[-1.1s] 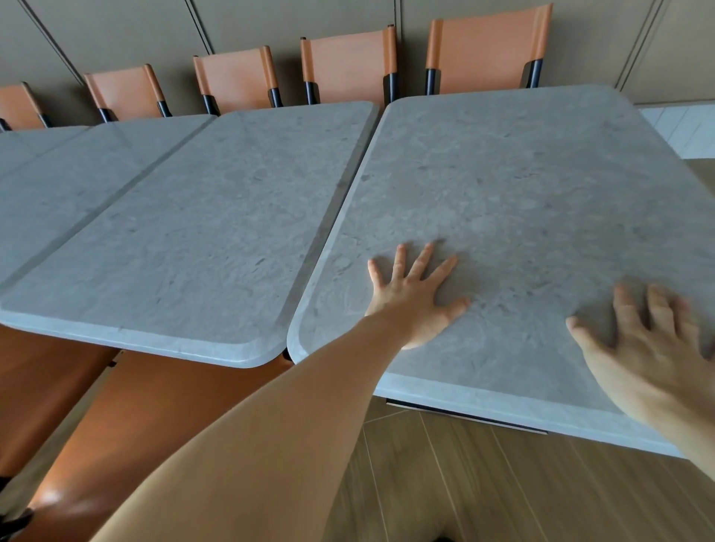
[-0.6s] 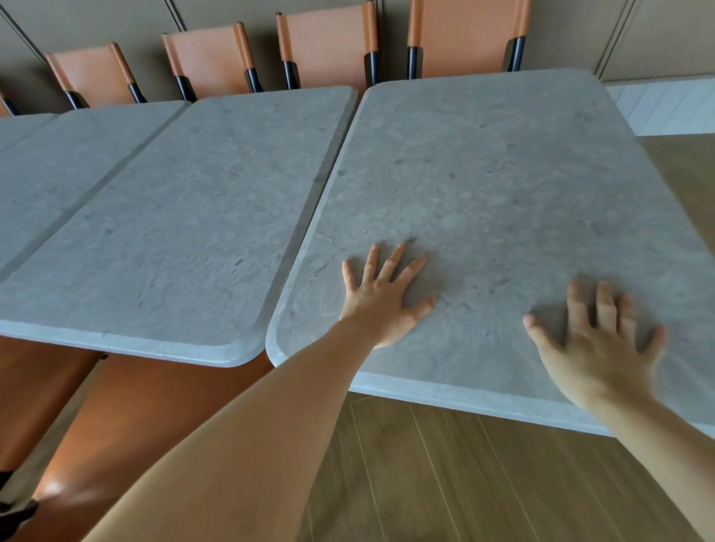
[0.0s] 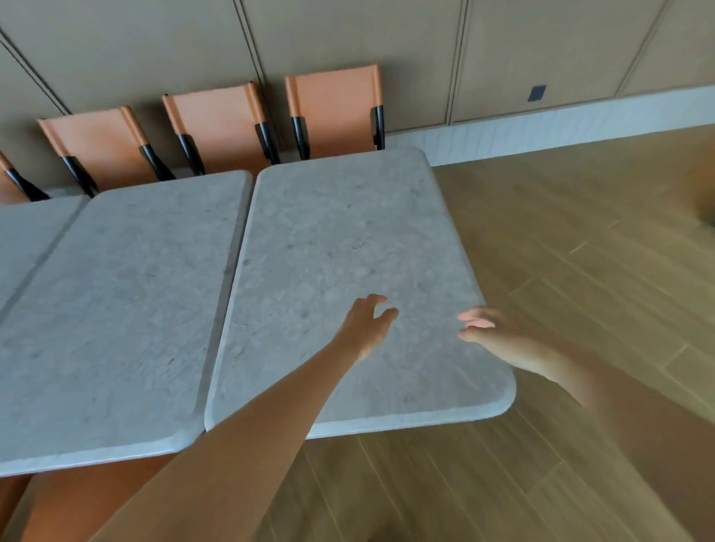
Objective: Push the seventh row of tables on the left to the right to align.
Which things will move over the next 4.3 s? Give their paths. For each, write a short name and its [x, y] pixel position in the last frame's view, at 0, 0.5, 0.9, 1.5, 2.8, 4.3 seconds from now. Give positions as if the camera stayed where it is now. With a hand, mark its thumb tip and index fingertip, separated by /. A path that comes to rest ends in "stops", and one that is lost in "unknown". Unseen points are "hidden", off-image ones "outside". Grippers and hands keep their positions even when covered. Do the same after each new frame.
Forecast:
gray marble-top table: [346, 268] [346, 268] [346, 268] [346, 268] [352, 255] [340, 254]
left hand: [395, 307]/[388, 298] [495, 191]/[492, 187] [479, 148]/[490, 151] [415, 108]/[425, 107] [368, 196]/[346, 204] [365, 192]/[344, 206]
right hand: [453, 333]/[453, 318] [654, 147]/[625, 145] [604, 101]/[587, 101] [481, 65]/[473, 73] [367, 173]/[350, 168] [362, 178]/[343, 169]

